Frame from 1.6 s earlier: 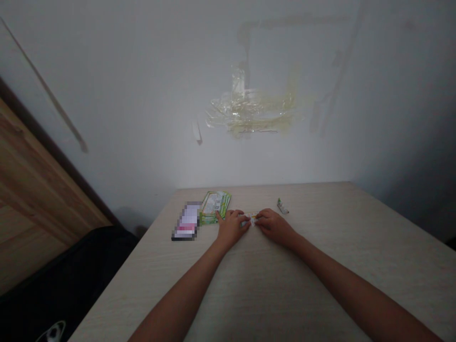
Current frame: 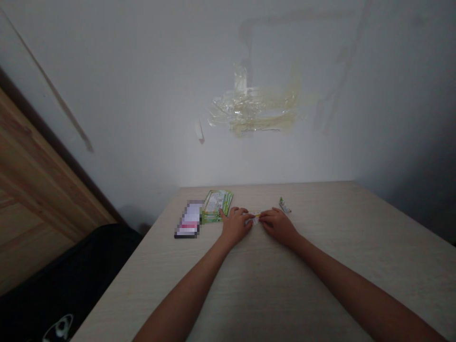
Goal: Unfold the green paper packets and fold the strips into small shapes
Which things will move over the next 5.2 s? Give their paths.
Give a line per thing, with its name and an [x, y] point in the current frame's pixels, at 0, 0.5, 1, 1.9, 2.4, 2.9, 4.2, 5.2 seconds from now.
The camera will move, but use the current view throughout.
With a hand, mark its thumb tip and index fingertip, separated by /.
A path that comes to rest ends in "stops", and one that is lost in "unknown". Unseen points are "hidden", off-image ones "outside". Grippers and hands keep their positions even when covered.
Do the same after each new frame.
right hand: [263, 223]/[258, 223] [263, 224]/[258, 224] [261, 227]/[256, 227] [265, 218]/[263, 212] [264, 221]/[263, 217] [265, 216]/[266, 214] [268, 215]/[264, 210] [266, 214]/[260, 208]

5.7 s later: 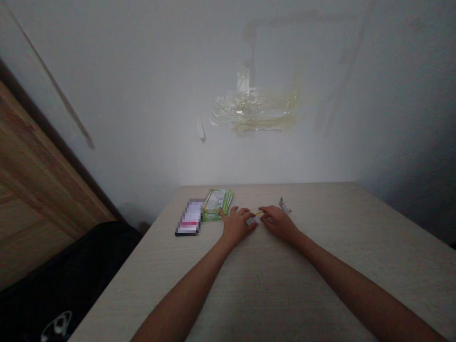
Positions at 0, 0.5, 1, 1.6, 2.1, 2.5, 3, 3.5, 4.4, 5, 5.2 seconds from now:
right hand: [265, 218]/[259, 211] [264, 222]/[261, 222] [267, 218]/[264, 218] [266, 220]/[264, 222] [265, 223]/[263, 223] [265, 223]/[263, 224] [267, 217]/[266, 216] [268, 211]/[266, 210] [266, 215]/[264, 212] [265, 220]/[263, 221] [266, 221]/[262, 221]

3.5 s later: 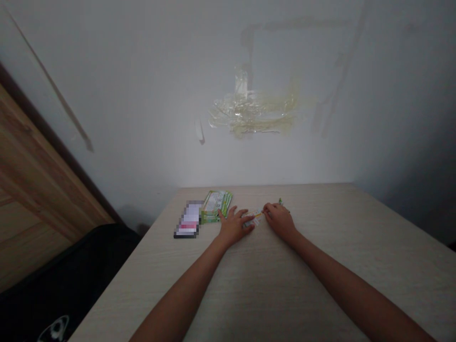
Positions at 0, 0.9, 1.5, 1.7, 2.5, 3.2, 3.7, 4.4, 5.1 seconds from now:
right hand: [267, 212]/[265, 211] [265, 216]/[263, 213] [264, 221]/[262, 222] [265, 222]/[262, 222] [261, 224]/[261, 223] [263, 216]/[264, 216] [270, 216]/[265, 212] [269, 216]/[265, 211] [266, 217]/[262, 213]

